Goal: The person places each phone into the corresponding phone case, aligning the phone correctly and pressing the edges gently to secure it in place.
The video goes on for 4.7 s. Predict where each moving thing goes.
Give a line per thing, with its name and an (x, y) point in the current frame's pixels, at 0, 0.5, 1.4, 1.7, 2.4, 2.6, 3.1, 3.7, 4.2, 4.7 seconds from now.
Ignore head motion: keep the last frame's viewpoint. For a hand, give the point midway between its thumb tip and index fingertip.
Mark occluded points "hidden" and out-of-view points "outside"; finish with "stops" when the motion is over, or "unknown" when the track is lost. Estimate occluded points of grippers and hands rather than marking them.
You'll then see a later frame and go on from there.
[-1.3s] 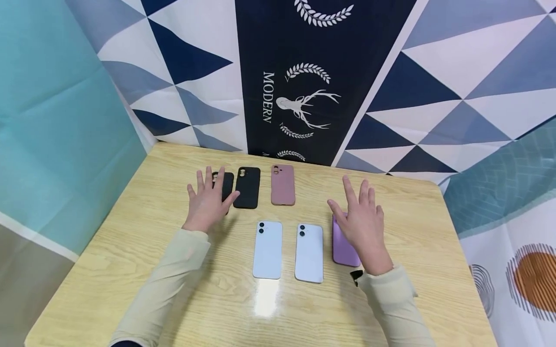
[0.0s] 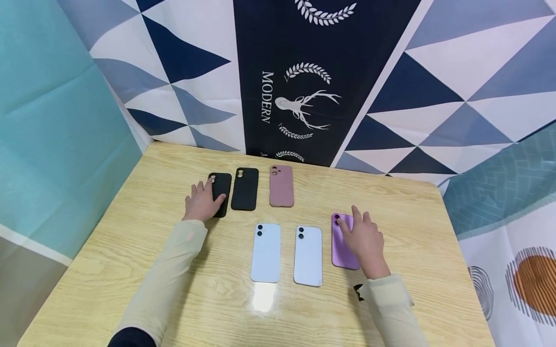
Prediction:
left hand: (225, 186) (225, 189) (225, 194) (225, 195) (222, 190) (218, 187) (216, 188) stops
right hand: (357, 213) (359, 219) (356, 231) (350, 239) (350, 237) (351, 237) (353, 234) (364, 228) stops

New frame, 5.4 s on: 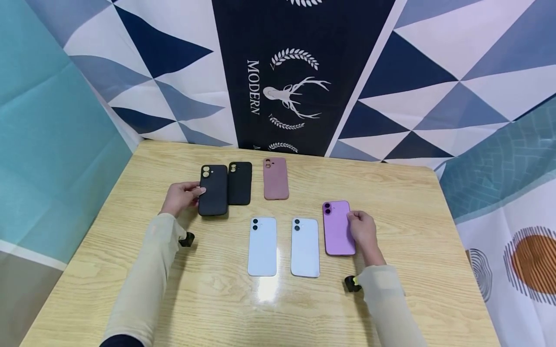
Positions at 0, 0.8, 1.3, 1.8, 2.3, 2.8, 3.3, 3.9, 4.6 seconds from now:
black phone case: (213, 190) (232, 188) (245, 189) (261, 190) (274, 194) (281, 195) (283, 197) (288, 199) (293, 201)
purple phone: (339, 227) (337, 222) (333, 217) (325, 214) (317, 209) (308, 207) (303, 206) (299, 204) (298, 204)
left hand: (211, 186) (231, 183) (243, 183) (259, 184) (272, 187) (278, 189) (281, 190) (286, 193) (290, 196)
right hand: (360, 214) (360, 207) (354, 202) (346, 198) (339, 194) (329, 191) (322, 188) stops

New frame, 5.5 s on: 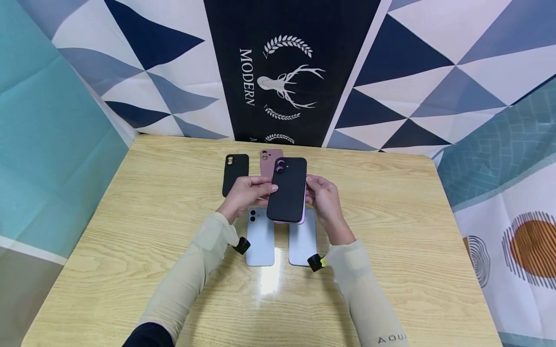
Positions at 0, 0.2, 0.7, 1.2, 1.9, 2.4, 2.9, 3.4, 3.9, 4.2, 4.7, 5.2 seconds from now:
black phone case: (287, 190) (287, 189) (288, 190) (288, 192) (290, 194) (291, 192) (289, 184) (278, 167) (283, 170) stops
purple phone: (289, 193) (289, 192) (288, 191) (288, 192) (290, 194) (291, 192) (289, 184) (278, 167) (283, 170) stops
left hand: (284, 185) (283, 184) (285, 186) (286, 191) (288, 195) (289, 194) (289, 187) (283, 175) (291, 178) (293, 179) (290, 175) (287, 177)

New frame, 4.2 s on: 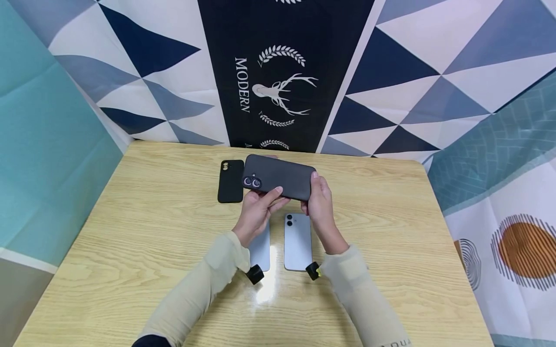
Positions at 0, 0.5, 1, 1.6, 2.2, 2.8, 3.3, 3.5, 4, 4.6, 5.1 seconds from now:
left hand: (287, 183) (285, 180) (282, 181) (287, 185) (266, 185) (286, 196) (278, 186) (277, 185) (272, 185) stops
right hand: (318, 177) (312, 189) (309, 188) (314, 175) (320, 177) (317, 174) (306, 185) (301, 189) (295, 188) (307, 169) (310, 172)

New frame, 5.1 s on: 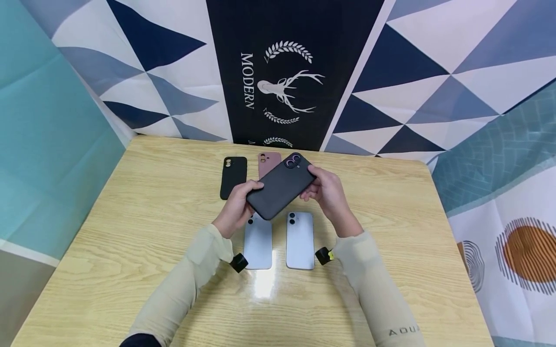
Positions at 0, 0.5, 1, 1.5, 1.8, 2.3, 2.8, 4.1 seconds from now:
black phone case: (281, 186) (285, 174) (286, 167) (284, 167) (285, 167) (286, 167) (287, 168) (298, 171)
purple phone: (281, 186) (285, 174) (286, 167) (284, 167) (285, 167) (286, 167) (287, 168) (298, 171)
right hand: (315, 171) (324, 167) (323, 172) (326, 179) (326, 181) (327, 182) (326, 183) (315, 185)

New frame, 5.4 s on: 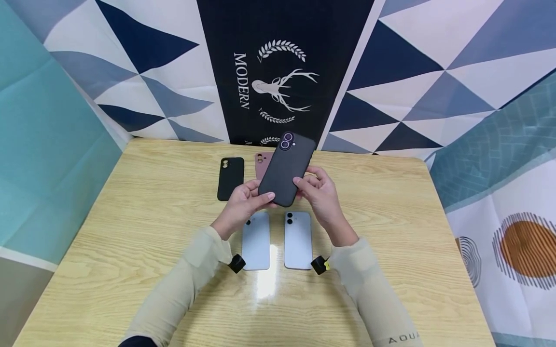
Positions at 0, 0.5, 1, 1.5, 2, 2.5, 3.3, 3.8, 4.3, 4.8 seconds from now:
black phone case: (287, 169) (286, 182) (291, 183) (297, 183) (307, 179) (306, 179) (301, 185) stops
purple phone: (287, 169) (286, 182) (291, 183) (297, 183) (307, 179) (306, 179) (301, 185) stops
left hand: (283, 191) (279, 184) (284, 185) (293, 188) (303, 183) (303, 183) (300, 189) stops
right hand: (308, 173) (308, 180) (313, 180) (320, 181) (328, 178) (328, 181) (323, 188) stops

